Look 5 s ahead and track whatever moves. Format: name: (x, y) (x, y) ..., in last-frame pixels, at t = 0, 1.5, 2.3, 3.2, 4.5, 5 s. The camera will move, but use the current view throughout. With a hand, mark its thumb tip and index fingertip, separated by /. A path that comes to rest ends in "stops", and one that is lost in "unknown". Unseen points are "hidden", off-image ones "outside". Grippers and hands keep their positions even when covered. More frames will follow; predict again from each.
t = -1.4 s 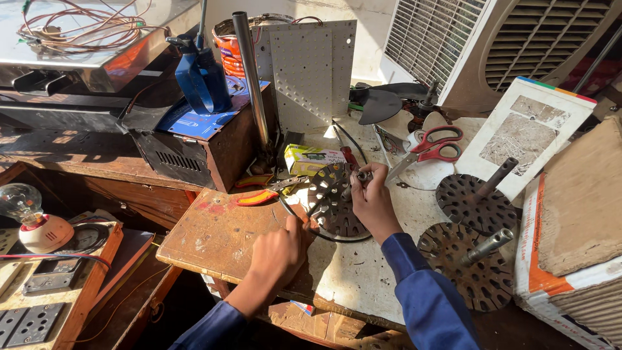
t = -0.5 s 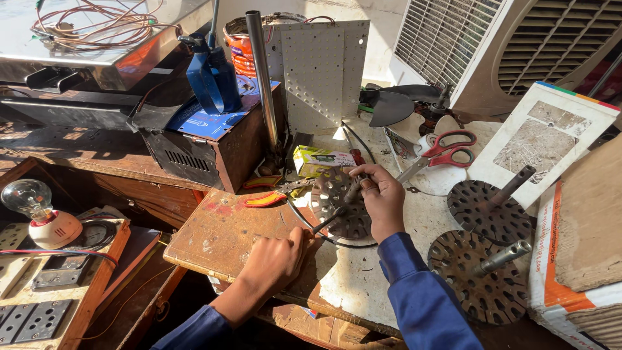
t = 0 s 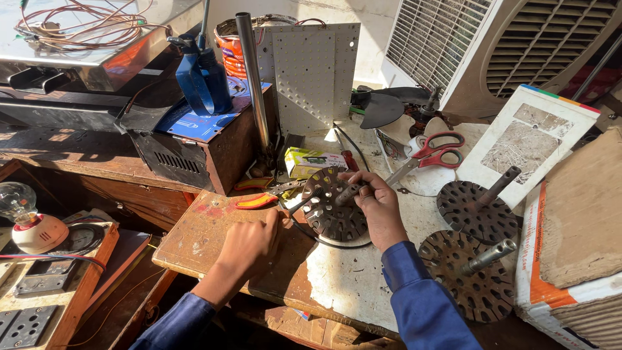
thin metal file with orange handle: (293, 210) (326, 218) (339, 236) (300, 209) (312, 225) (316, 231)
left hand: (277, 235)/(272, 226) (322, 231)/(326, 245) (337, 248)/(333, 271) (294, 224)/(281, 236) (307, 232)/(293, 239) (296, 244)/(284, 244)
right hand: (358, 194)/(349, 182) (349, 186)/(354, 178) (347, 183)/(352, 177) (357, 190)/(354, 178) (336, 182)/(340, 175) (343, 182)/(351, 174)

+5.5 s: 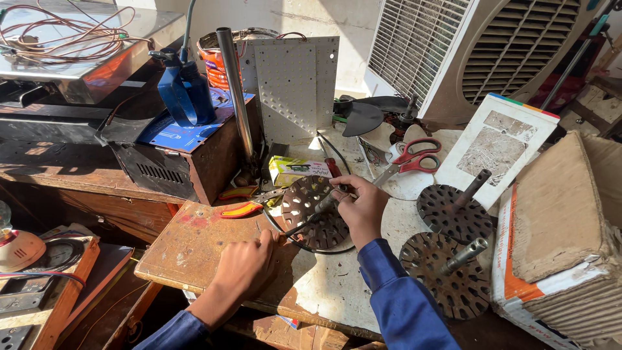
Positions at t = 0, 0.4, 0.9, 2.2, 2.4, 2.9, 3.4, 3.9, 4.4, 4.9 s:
thin metal file with orange handle: (291, 231) (288, 234) (291, 228) (276, 219) (287, 239) (288, 243) (292, 240) (282, 221) (275, 235) (279, 216)
left hand: (258, 243)/(260, 234) (259, 238)/(257, 235) (263, 233)/(258, 235) (256, 246)/(248, 243) (267, 249)/(252, 249) (250, 248)/(247, 248) (252, 249)/(259, 238) (265, 237)/(250, 239) (255, 237)/(248, 235) (262, 237)/(254, 233)
right hand: (339, 195)/(335, 183) (338, 195)/(330, 184) (336, 186)/(331, 183) (337, 190)/(338, 178) (340, 191)/(337, 179) (339, 193)/(333, 180) (340, 188)/(331, 176) (324, 187)/(339, 175) (334, 193)/(334, 181) (344, 196)/(336, 179)

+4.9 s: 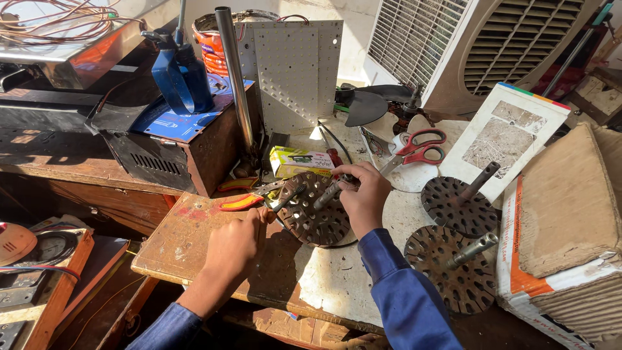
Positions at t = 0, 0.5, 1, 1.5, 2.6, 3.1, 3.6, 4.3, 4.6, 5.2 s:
thin metal file with orange handle: (278, 207) (283, 213) (281, 217) (274, 206) (284, 207) (284, 217) (292, 217) (278, 206) (277, 204) (290, 219)
left hand: (260, 228)/(252, 224) (273, 230)/(257, 238) (263, 231)/(251, 229) (262, 226)/(251, 231) (269, 220)/(259, 223) (268, 231)/(256, 235) (278, 230)/(267, 234) (273, 221)/(258, 229) (268, 219)/(253, 228) (277, 230)/(262, 240)
right hand: (344, 187)/(337, 170) (341, 182)/(337, 160) (336, 184)/(343, 173) (333, 183)/(339, 172) (335, 183)/(333, 167) (330, 185)/(321, 169) (330, 176)/(340, 172) (324, 186)/(334, 176) (327, 183)/(330, 173) (330, 182)/(320, 171)

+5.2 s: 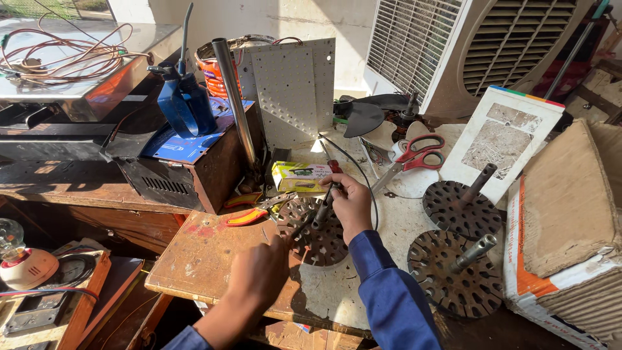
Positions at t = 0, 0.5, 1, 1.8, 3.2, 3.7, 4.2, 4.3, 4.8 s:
thin metal file with orange handle: (296, 231) (298, 231) (292, 239) (299, 254) (293, 246) (298, 253) (297, 248) (296, 249) (300, 260)
left hand: (285, 243)/(270, 253) (285, 240)/(269, 254) (281, 251)/(263, 259) (293, 266)/(276, 267) (282, 258)/(267, 266) (280, 264)/(269, 265) (280, 256)/(267, 265) (283, 257)/(266, 264) (285, 261)/(268, 267)
right hand: (334, 193)/(323, 182) (328, 186)/(327, 177) (332, 191)/(330, 180) (337, 186)/(338, 176) (334, 190)/(335, 180) stops

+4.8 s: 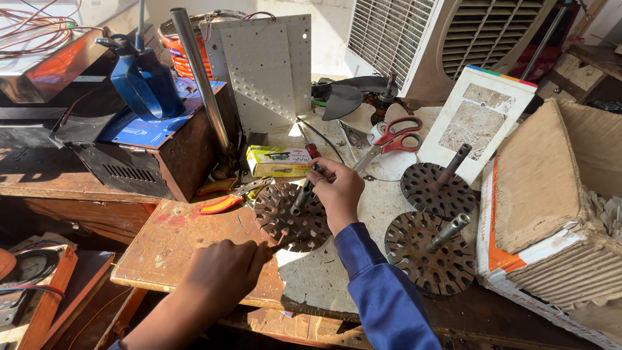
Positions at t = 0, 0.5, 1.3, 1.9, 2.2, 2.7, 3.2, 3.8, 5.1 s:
thin metal file with orange handle: (279, 246) (273, 214) (258, 201) (283, 203) (279, 204) (265, 208) (269, 208) (265, 202) (271, 209)
left hand: (263, 247)/(246, 254) (258, 214)/(244, 229) (246, 210)/(235, 227) (273, 219)/(267, 230) (261, 217)/(256, 224) (251, 218)/(243, 228) (260, 216)/(247, 232) (260, 211)/(248, 229) (261, 219)/(248, 239)
right hand: (310, 175)/(311, 162) (311, 177)/(312, 164) (295, 181)/(283, 171) (314, 174)/(313, 169) (307, 180)/(311, 177) (313, 179)/(323, 173) (310, 172)/(320, 172) (310, 173)/(318, 171) (321, 180)/(316, 171)

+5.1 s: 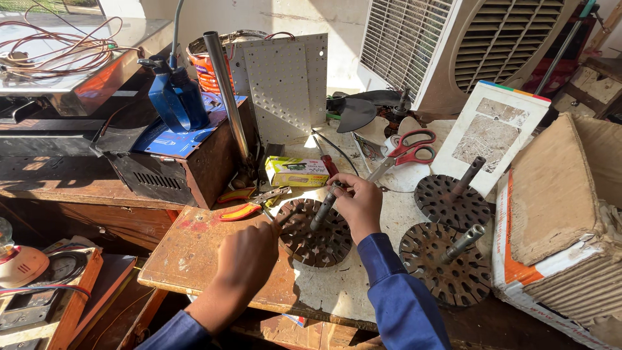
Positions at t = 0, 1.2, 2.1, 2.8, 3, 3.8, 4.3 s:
thin metal file with orange handle: (286, 219) (293, 219) (294, 217) (300, 227) (286, 212) (293, 223) (277, 215)
left hand: (277, 228)/(263, 247) (282, 229)/(273, 240) (281, 235)/(276, 245) (285, 238)/(275, 249) (279, 225)/(266, 246) (278, 233)/(272, 239) (273, 227)/(259, 242)

